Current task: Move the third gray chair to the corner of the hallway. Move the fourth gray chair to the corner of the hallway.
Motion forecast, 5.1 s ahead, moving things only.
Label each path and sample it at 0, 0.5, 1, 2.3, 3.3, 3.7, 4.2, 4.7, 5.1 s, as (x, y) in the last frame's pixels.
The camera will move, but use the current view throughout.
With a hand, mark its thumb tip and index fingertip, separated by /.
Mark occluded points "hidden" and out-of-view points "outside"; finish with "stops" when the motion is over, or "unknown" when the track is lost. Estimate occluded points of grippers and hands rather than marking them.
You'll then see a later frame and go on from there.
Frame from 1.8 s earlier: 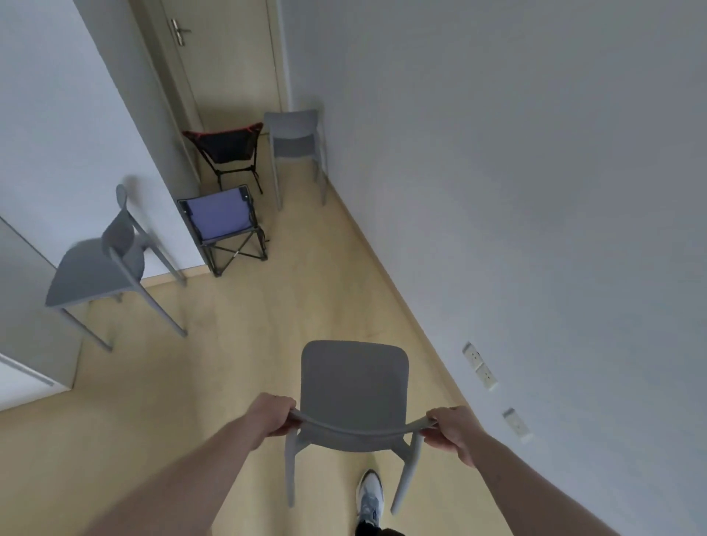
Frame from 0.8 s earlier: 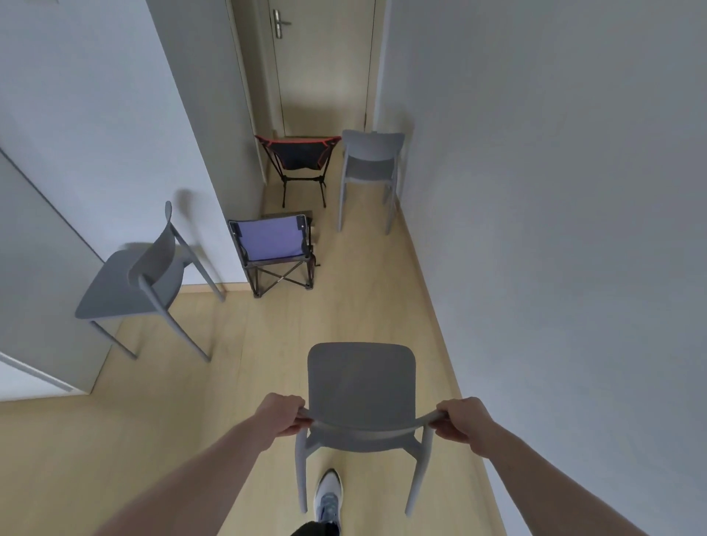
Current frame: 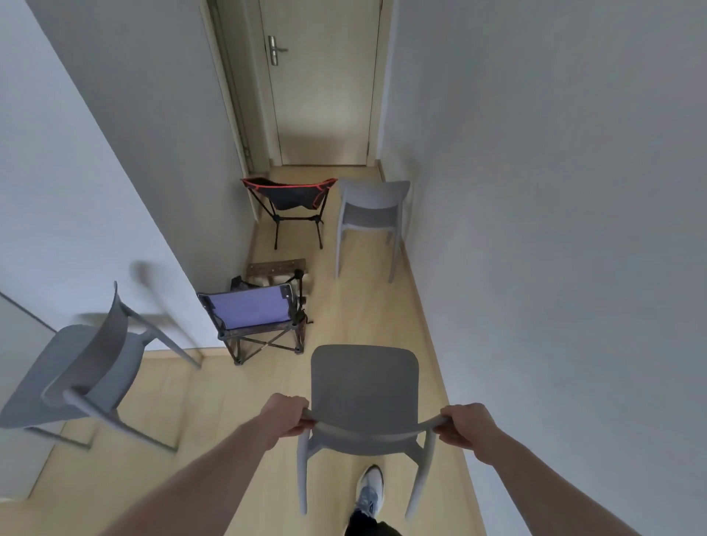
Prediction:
gray plastic chair: (365, 410) (380, 318) (379, 267) (375, 228) stops
left hand: (302, 407)/(308, 414) (332, 306)/(338, 310) (343, 247)/(344, 247) (344, 221)/(343, 224) (345, 236)/(342, 241) (353, 234)/(348, 237) (345, 232)/(350, 232) (376, 231)/(388, 233) (454, 281)/(475, 285)
right hand: (448, 417)/(441, 425) (448, 311)/(444, 316) (435, 253)/(432, 258) (415, 219)/(416, 219) (415, 234)/(417, 237) (414, 226)/(417, 229) (398, 221)/(404, 219) (419, 249)/(435, 248) (465, 354)/(494, 360)

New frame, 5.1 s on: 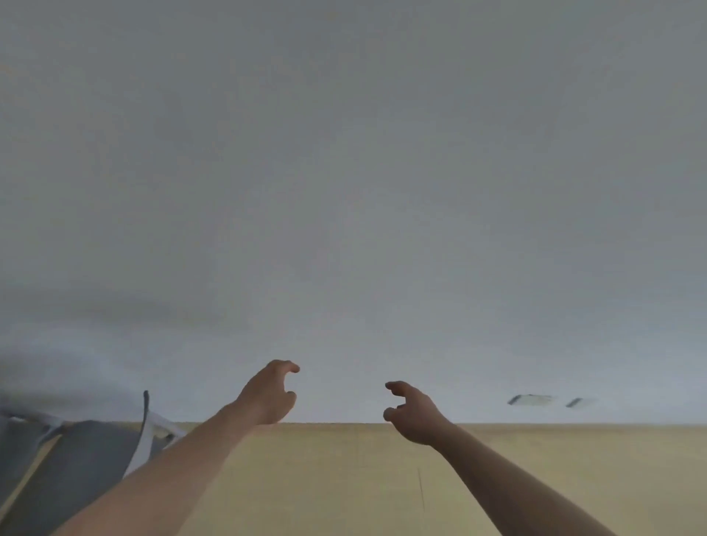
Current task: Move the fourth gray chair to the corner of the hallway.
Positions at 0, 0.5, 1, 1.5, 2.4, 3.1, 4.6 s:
left hand: (289, 392)/(296, 369) (602, 420)/(616, 401) outside outside outside outside outside
right hand: (389, 412)/(387, 383) outside/(706, 470) outside outside outside outside outside

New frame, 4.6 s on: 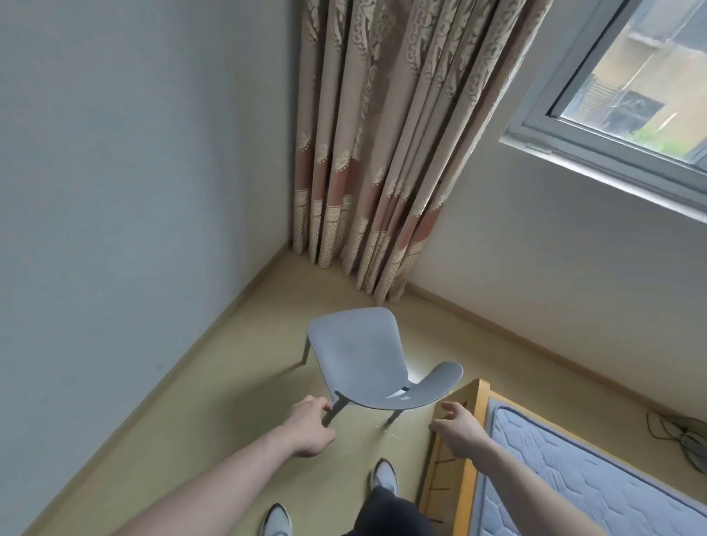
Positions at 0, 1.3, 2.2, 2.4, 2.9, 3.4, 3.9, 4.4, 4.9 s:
gray plastic chair: (365, 359) (363, 360) (202, 535) outside outside outside hidden hidden hidden
left hand: (333, 432)/(330, 408) (359, 381)/(357, 380) outside outside outside unknown
right hand: (432, 426)/(443, 404) (445, 348)/(439, 350) (246, 442)/(250, 459) (159, 535)/outside outside outside unknown

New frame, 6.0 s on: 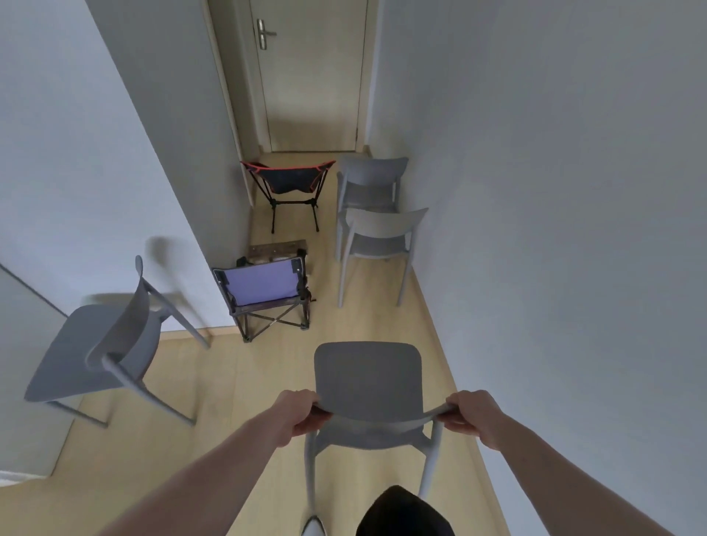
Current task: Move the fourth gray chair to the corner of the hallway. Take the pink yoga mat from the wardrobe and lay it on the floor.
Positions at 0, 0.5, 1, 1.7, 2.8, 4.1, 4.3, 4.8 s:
gray plastic chair: (369, 404) (379, 347) (385, 304) (386, 316) (383, 297) stops
left hand: (319, 403)/(322, 408) (346, 314)/(351, 319) (365, 271)/(369, 272) (369, 302)/(362, 309) (374, 288)/(358, 279) outside outside unknown
right hand: (452, 404)/(443, 410) (450, 313)/(444, 318) (449, 274)/(445, 275) (449, 305)/(448, 303) (444, 286)/(449, 284) outside outside unknown

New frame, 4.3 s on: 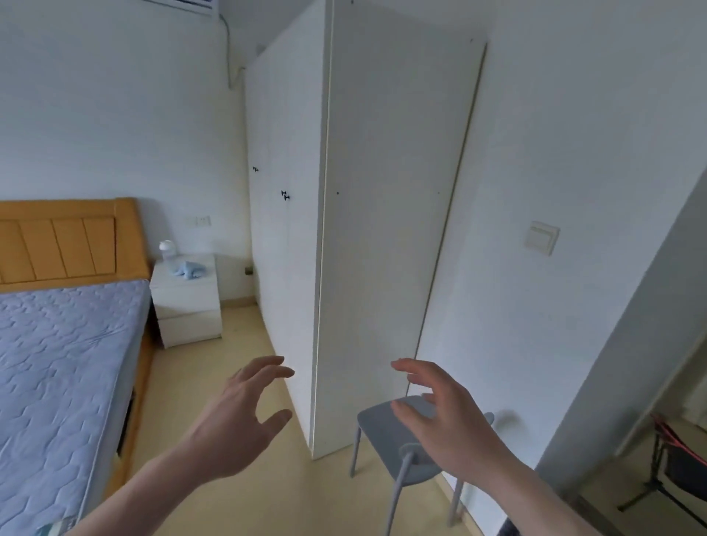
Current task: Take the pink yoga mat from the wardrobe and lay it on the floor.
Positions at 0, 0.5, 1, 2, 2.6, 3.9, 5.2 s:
white wardrobe door: (304, 221) (304, 221) (304, 221) (304, 221) (304, 221) (324, 192) (264, 223)
left hand: (293, 409)/(296, 368) (251, 290)/(252, 265) (200, 238)/(198, 219) (217, 200)/(221, 187) (265, 194)/(272, 183) (274, 202)/(282, 193) (275, 209)/(282, 197)
right hand: (395, 399)/(392, 363) (312, 287)/(311, 261) (261, 225)/(258, 206) (263, 203)/(257, 186) (276, 205)/(280, 189) (264, 200)/(266, 194) (196, 211)/(192, 214)

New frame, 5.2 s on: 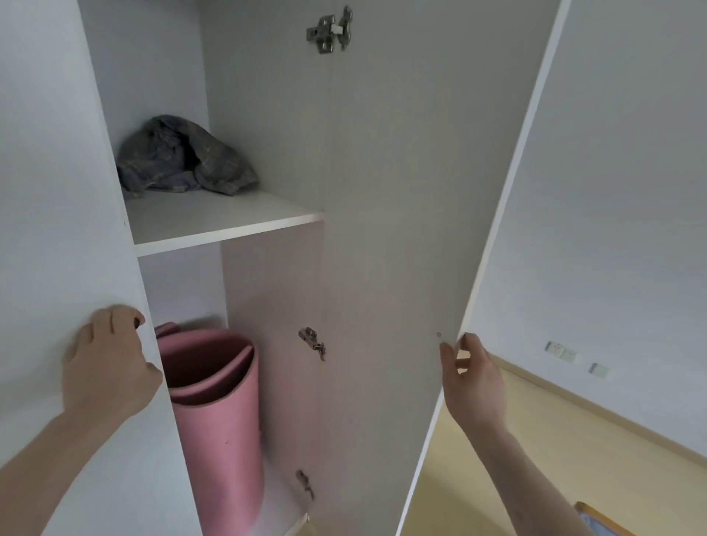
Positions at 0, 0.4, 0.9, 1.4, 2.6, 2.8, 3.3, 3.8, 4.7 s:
white wardrobe door: (409, 265) (422, 254) (318, 309) stops
pink yoga mat: (215, 425) (215, 425) (215, 425) (215, 425) (220, 390) (240, 397) (280, 437) outside outside
left hand: (132, 382)/(136, 333) (129, 385)/(131, 332) (130, 382)/(134, 330) (149, 385)/(163, 315) (192, 387)/(200, 374) (195, 398)/(204, 384) (215, 453)/(210, 419) (239, 479)/(219, 473) outside
right hand: (447, 343)/(453, 356) (425, 366)/(465, 331) (246, 435)/(228, 392) (246, 419)/(235, 388) (222, 405)/(223, 403) (230, 407)/(229, 404) (259, 433)/(253, 434) outside outside

